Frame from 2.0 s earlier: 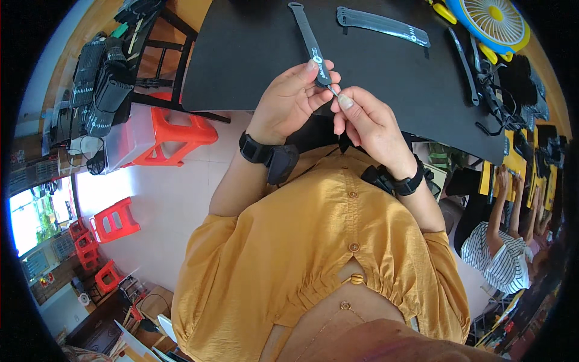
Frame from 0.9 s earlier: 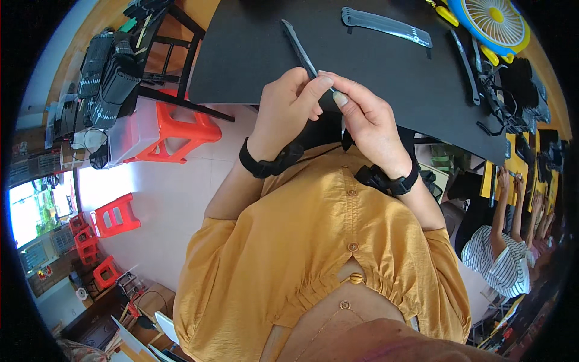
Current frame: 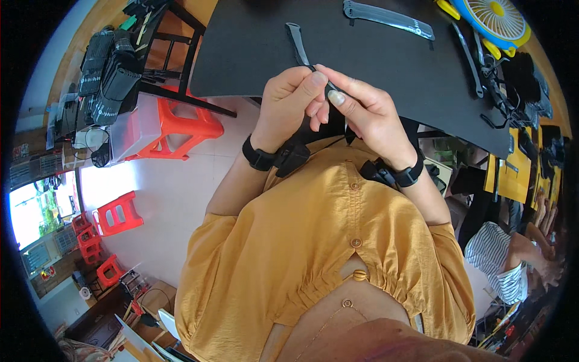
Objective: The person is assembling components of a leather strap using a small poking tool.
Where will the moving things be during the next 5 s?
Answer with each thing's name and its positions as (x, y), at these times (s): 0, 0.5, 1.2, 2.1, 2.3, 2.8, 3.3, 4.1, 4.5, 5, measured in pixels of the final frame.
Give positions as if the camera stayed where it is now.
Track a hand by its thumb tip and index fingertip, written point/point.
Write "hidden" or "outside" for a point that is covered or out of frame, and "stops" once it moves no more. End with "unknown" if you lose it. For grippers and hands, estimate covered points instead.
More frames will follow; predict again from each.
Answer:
yellow-handled poking tool: (331, 90) (329, 89) (323, 96) (334, 119) (335, 119) (344, 117) (332, 72) (366, 71) (395, 72) (338, 81)
layered black strap with white logo: (303, 57) (301, 59) (287, 68) (277, 74) (277, 74) (279, 71) (281, 81) (306, 71) (296, 42) (300, 58)
left hand: (319, 74)/(318, 99) (314, 79)/(312, 97) (309, 88)/(310, 109) (304, 89)/(304, 108) (308, 90)/(309, 104) (308, 91)/(305, 111) (316, 93)/(316, 114) (310, 77)/(313, 104) (346, 84)/(319, 102) (309, 84)/(311, 108)
right hand: (335, 96)/(320, 70) (332, 93)/(317, 74) (331, 100)/(312, 79) (326, 96)/(306, 84) (326, 96)/(307, 83) (332, 93)/(312, 82) (337, 79)/(321, 62) (333, 88)/(313, 73) (352, 60)/(338, 54) (316, 75)/(314, 75)

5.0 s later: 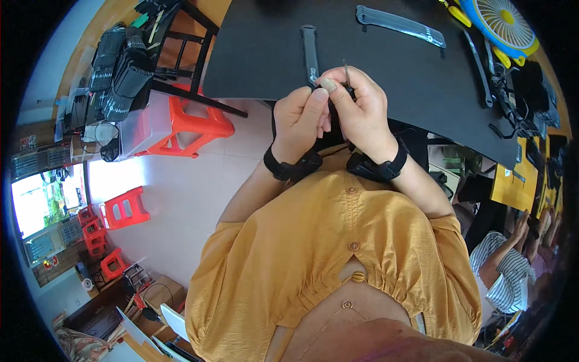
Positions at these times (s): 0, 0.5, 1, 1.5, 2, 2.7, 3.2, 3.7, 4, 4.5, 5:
yellow-handled poking tool: (349, 88) (343, 71) (356, 83) (436, 94) (487, 109) (460, 105) (465, 69) (464, 64) (462, 64) (460, 63) (467, 59)
layered black strap with white logo: (312, 65) (322, 86) (330, 59) (352, 76) (300, 57) (327, 47) stops
black strap with white logo: hidden hidden hidden hidden (459, 86) (414, 84) (400, 34) (399, 38) (398, 37) (397, 36) (402, 29)
left hand: (320, 91)/(322, 115) (308, 82)/(320, 89) (330, 91)/(337, 84) (339, 115)/(343, 96) (299, 66)/(296, 59) (370, 93)/(372, 90) (359, 18)/(353, 25) (354, 26)/(347, 32) (354, 25)/(346, 30) (352, 25)/(344, 32) outside
right hand: (328, 81)/(326, 81) (324, 67)/(319, 72) (326, 83)/(327, 60) (347, 73)/(344, 86) (513, 88)/(499, 74) (466, 79)/(447, 65) (447, 51)/(445, 55) (444, 53)/(445, 59) (443, 52)/(445, 59) (440, 50)/(442, 58) (447, 45)/(448, 51)

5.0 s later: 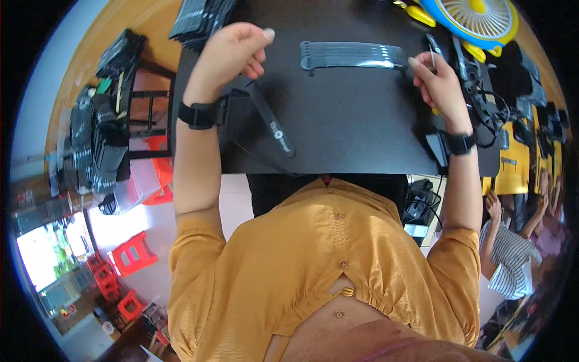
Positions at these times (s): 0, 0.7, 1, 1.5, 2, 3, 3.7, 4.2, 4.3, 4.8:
yellow-handled poking tool: (434, 74) (294, 132) (289, 129) (286, 127) (316, 113) (358, 154) (455, 206) (368, 148) (363, 146) (334, 145)
layered black strap with white logo: (270, 118) (266, 110) (267, 112) (262, 105) (297, 147) (299, 204) (313, 165) (340, 120) (333, 121) (292, 106)
left hand: (269, 35)/(266, 45) (256, 72)/(246, 73) (255, 69)/(245, 74) (247, 62)/(243, 74) (273, 77)/(279, 90) (315, 118)/(311, 138) (300, 101)/(311, 120) (324, 145)/(336, 150) (328, 153)/(342, 155) (298, 120)/(327, 121)
right hand: (410, 63)/(412, 68) (290, 140)/(293, 126) (290, 140)/(295, 128) (285, 137)/(289, 124) (285, 116)/(289, 114) (328, 136)/(331, 132) (492, 210)/(486, 197) (345, 117)/(336, 120) (343, 115)/(330, 119) (342, 150)/(340, 148)

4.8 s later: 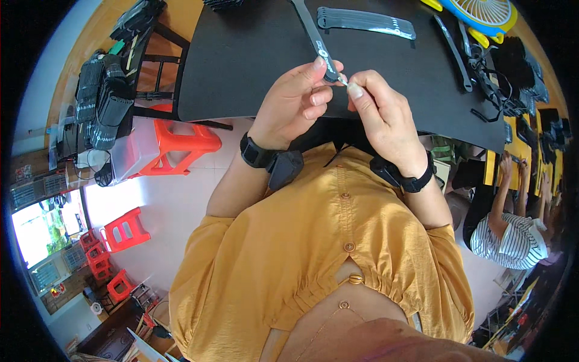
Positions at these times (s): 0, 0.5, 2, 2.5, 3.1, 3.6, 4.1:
yellow-handled poking tool: (346, 85) (345, 90) (331, 110) (338, 102) (331, 86) (339, 76) (390, 61)
layered black strap with white logo: (312, 32) (311, 36) (293, 68) (285, 74) (287, 74) (296, 52) (340, 78)
left hand: (314, 59)/(340, 66) (313, 61)/(339, 68) (302, 82)/(306, 103) (294, 93)/(295, 114) (294, 96)/(294, 109) (307, 92)/(312, 101) (312, 114)/(309, 127)
right hand: (355, 88)/(353, 89) (352, 92)/(349, 97) (322, 89)/(308, 77) (311, 96)/(300, 84) (307, 78)/(309, 79) (312, 71)/(310, 71) (412, 23)/(395, 23)

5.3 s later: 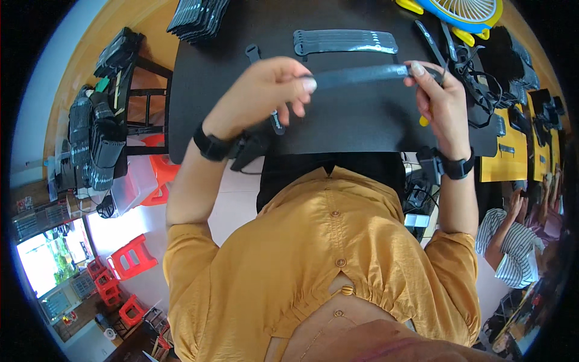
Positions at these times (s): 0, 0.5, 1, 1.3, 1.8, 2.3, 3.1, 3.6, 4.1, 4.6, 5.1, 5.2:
yellow-handled poking tool: (432, 101) (420, 61) (418, 61) (417, 59) (364, 96) (292, 151) (309, 147) (309, 150) (313, 148) (307, 139) stops
layered black strap with white logo: (268, 95) (268, 95) (268, 95) (268, 95) (268, 95) (259, 101) (243, 112) (251, 112) (253, 121) (256, 118) (261, 119) (260, 118)
black strap with white logo: (359, 75) (346, 54) (346, 55) (346, 54) (344, 49) stops
left hand: (309, 84)/(309, 85) (300, 54)/(291, 64) (300, 56)/(291, 66) (302, 55)/(291, 63) (253, 25)/(255, 38) (255, 136)/(258, 148) (266, 124)/(290, 121) (268, 122)/(294, 123) (277, 123)/(295, 127) (273, 116)/(297, 133) (279, 120)/(296, 135) (281, 119)/(297, 135)
right hand: (416, 68)/(406, 65) (397, 55)/(401, 60) (395, 56)/(399, 62) (396, 56)/(400, 60) (358, 97)/(358, 79) (302, 156)/(288, 141) (316, 156)/(312, 148) (317, 157)/(312, 158) (323, 153)/(304, 126) (315, 147)/(295, 125) stops

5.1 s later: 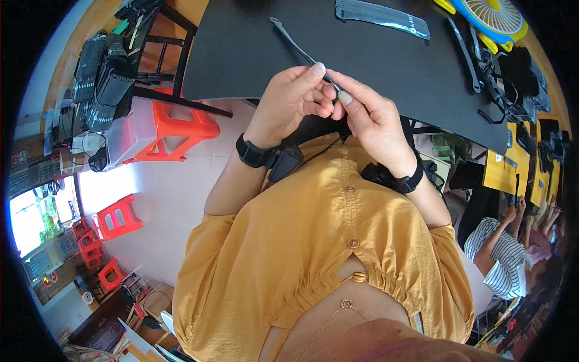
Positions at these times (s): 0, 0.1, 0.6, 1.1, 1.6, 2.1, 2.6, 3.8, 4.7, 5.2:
yellow-handled poking tool: (339, 91) (341, 90) (342, 94) (339, 96) (344, 102) (364, 99) (350, 93) (344, 94) (339, 84) (335, 85)
layered black strap with white logo: (303, 53) (301, 54) (316, 53) (317, 52) (312, 48) (322, 32) (314, 30) (316, 31) (311, 30) (305, 31)
left hand: (316, 64)/(328, 85) (317, 65)/(328, 85) (327, 79)/(325, 85) (321, 79)/(322, 87) (308, 91)/(313, 97) (322, 90)/(321, 85) (318, 72)/(329, 73) (322, 78)/(325, 81) (313, 67)/(324, 73) (310, 70)/(319, 75)
right hand: (349, 100)/(331, 75) (350, 100)/(332, 76) (354, 102)/(333, 81) (349, 102)/(330, 84) (324, 85)/(312, 78) (344, 79)/(337, 83) (357, 98)/(346, 99) (355, 101)/(351, 96) (351, 91)/(345, 90) (347, 91)/(342, 90)

